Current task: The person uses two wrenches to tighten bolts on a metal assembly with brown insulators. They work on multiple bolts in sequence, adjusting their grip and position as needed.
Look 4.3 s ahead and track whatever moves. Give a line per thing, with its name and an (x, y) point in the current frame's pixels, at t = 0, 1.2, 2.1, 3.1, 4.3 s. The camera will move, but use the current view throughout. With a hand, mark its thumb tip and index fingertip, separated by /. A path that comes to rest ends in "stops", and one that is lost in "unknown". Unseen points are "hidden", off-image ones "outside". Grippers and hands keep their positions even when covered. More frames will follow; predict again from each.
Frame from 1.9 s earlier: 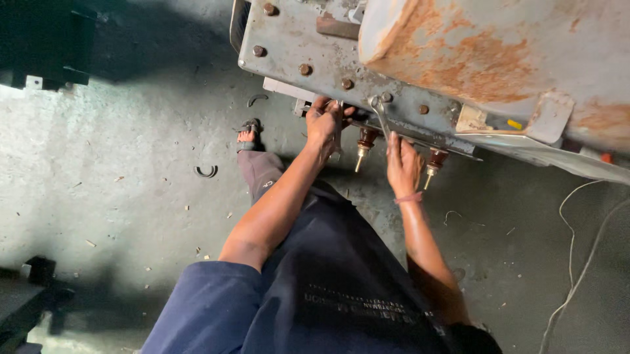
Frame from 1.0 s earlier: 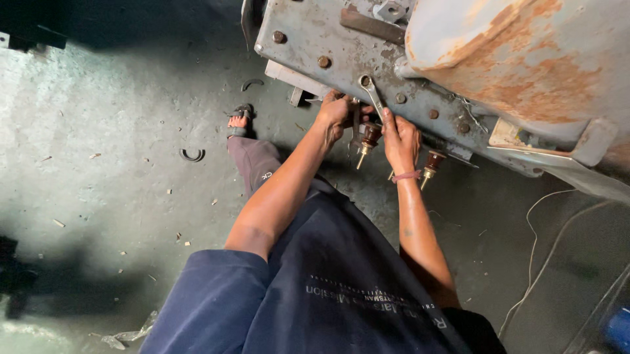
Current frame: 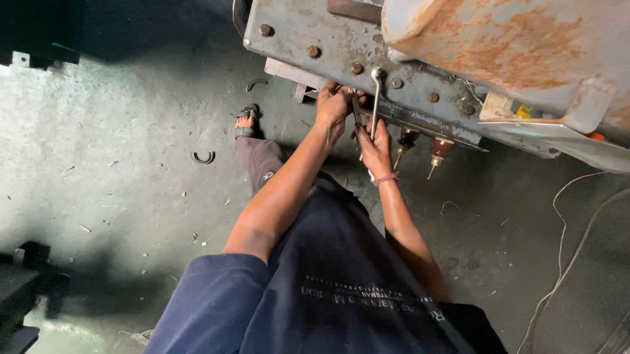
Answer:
steel combination wrench: (375, 110) (369, 150) (375, 151) (339, 132) (342, 124)
steel combination wrench: (356, 116) (352, 130) (367, 137) (391, 163) (358, 144)
left hand: (353, 85)/(352, 72) (353, 119)/(344, 106) (362, 133)/(380, 138) (340, 131)/(338, 130) (351, 97)/(351, 89)
right hand: (357, 126)/(365, 127) (353, 154)/(358, 137) (359, 163)/(364, 151) (375, 170)/(382, 180) (347, 164)/(351, 162)

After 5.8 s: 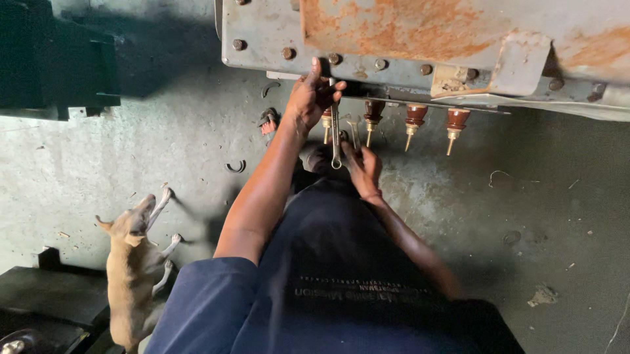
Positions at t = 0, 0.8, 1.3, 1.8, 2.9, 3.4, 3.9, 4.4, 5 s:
steel combination wrench: (356, 146) (375, 65) (345, 92) (348, 103) (370, 87) (364, 82) (369, 77) (315, 87) (350, 98)
steel combination wrench: (335, 128) (332, 127) (329, 124) (331, 124) (333, 116) (334, 112) (338, 100) (342, 104) (347, 108)
left hand: (315, 55)/(328, 75) (299, 50)/(335, 77) (294, 49)/(333, 64) (307, 60)/(329, 76) (341, 112)/(353, 121) (341, 111)/(347, 122) (340, 118)/(350, 129) (357, 139)/(361, 129) (349, 128)/(358, 122)
right hand: (345, 145)/(348, 157) (376, 52)/(395, 32) (344, 76)/(344, 95) (350, 94)/(345, 111) (364, 81)/(372, 103) (357, 73)/(364, 99) (377, 87)/(382, 95) (304, 75)/(310, 106) (350, 89)/(353, 109)

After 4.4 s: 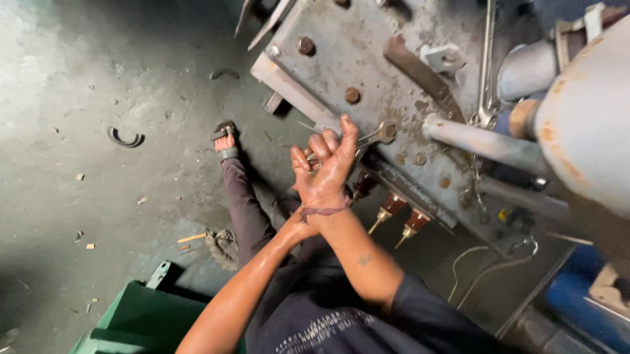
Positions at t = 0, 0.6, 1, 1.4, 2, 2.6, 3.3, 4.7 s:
steel combination wrench: (352, 147) (372, 173) (381, 170) (391, 176) (348, 170) (398, 166) (412, 188) (409, 176)
steel combination wrench: (344, 164) (346, 170) (347, 172) (353, 174) (351, 174) (349, 174) (368, 196) (376, 167)
left hand: (342, 206)/(347, 197) (341, 193)/(348, 189) (347, 195)/(350, 193) (348, 201)/(354, 193) (343, 204)/(346, 192) (350, 200)/(351, 201) (364, 214)/(372, 213) (382, 192)/(389, 184)
right hand: (347, 127)/(336, 162) (378, 165)/(366, 183) (390, 165)/(382, 189) (394, 197)/(391, 193) (356, 163)/(345, 175) (416, 167)/(402, 180) (410, 210)/(407, 203) (420, 168)/(404, 190)

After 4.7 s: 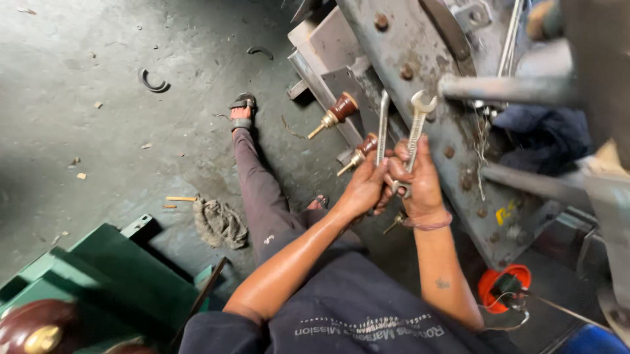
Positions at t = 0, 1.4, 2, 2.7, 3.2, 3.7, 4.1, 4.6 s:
steel combination wrench: (412, 146) (363, 174) (355, 168) (355, 163) (356, 159) (339, 157) (365, 151) (346, 161)
steel combination wrench: (382, 138) (346, 128) (365, 133) (360, 131) (358, 135) (332, 134) (345, 174) (399, 177)
left hand: (382, 163)/(391, 161) (363, 127)/(368, 126) (390, 135)/(385, 131) (382, 121)/(380, 126) (379, 124)/(377, 127) (356, 122)/(360, 135) (367, 164)/(366, 167) (337, 176)/(345, 158)
right hand: (426, 138)/(405, 159) (378, 159)/(357, 160) (369, 162)/(353, 162) (364, 152)/(356, 151) (369, 150)/(372, 143) (344, 162)/(333, 162) (351, 186)/(333, 192) (405, 181)/(384, 198)

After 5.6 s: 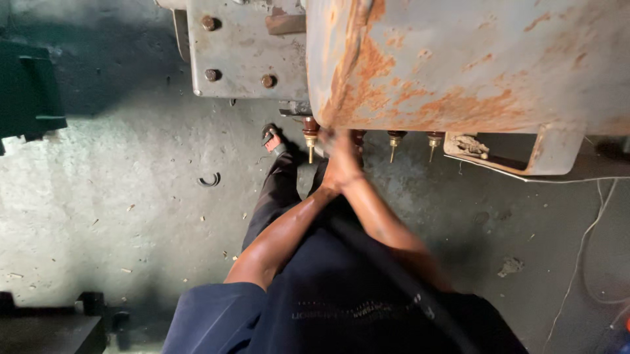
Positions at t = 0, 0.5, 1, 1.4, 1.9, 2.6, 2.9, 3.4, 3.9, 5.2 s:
steel combination wrench: (352, 140) (353, 144) (352, 143) (351, 142) (356, 137) (358, 138) (352, 135) (350, 129) (360, 120) (370, 123)
steel combination wrench: hidden hidden hidden hidden hidden (362, 133) (364, 130) (384, 103) (363, 119) (370, 119)
left hand: (358, 153)/(357, 134) (362, 151)/(361, 139) (358, 154)/(356, 136) (362, 149)/(358, 135) (365, 149)/(366, 148) (366, 149)/(365, 147) (361, 150)/(359, 136) (359, 145)/(360, 139) (368, 145)/(366, 131) (373, 156)/(378, 146)
right hand: (356, 125)/(344, 122) (398, 124)/(408, 118) (333, 128)/(317, 139) (393, 106)/(392, 112) (393, 102)/(397, 96) (360, 113)/(359, 112) (369, 119)/(361, 134) (379, 120)/(380, 121) (345, 95)/(349, 112) (365, 110)/(374, 123)

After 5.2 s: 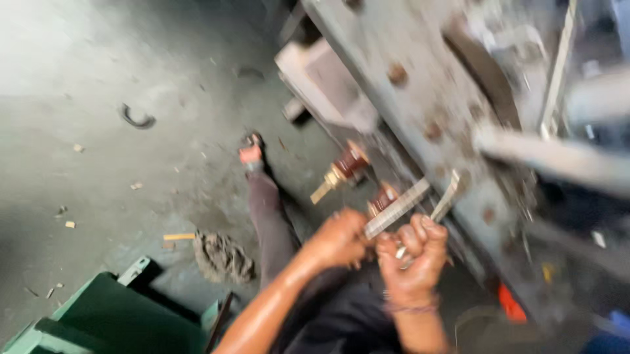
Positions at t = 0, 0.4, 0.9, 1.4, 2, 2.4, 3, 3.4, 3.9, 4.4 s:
steel combination wrench: (392, 212) (388, 208) (384, 202) (395, 213) (403, 215) (415, 231) (380, 189) (387, 229) (377, 228) (394, 183)
steel combination wrench: (433, 216) (420, 188) (441, 211) (453, 226) (473, 228) (493, 252) (422, 213) (435, 231) (450, 250) (406, 237)
left hand: (369, 246)/(380, 239) (362, 221)/(368, 207) (380, 230)/(383, 224) (386, 242)/(390, 237) (393, 242)/(400, 242) (403, 259)/(410, 257) (378, 217)/(381, 198) (381, 260)/(377, 265) (387, 227)/(387, 219) (414, 164)/(405, 162)
right hand: (437, 203)/(431, 223) (420, 160)/(402, 193) (449, 209)/(448, 237) (465, 244)/(458, 250) (493, 259)/(493, 264) (506, 263)/(489, 268) (420, 213)/(414, 232) (402, 270)/(395, 255) (449, 261)/(429, 262) (420, 215)/(403, 218)

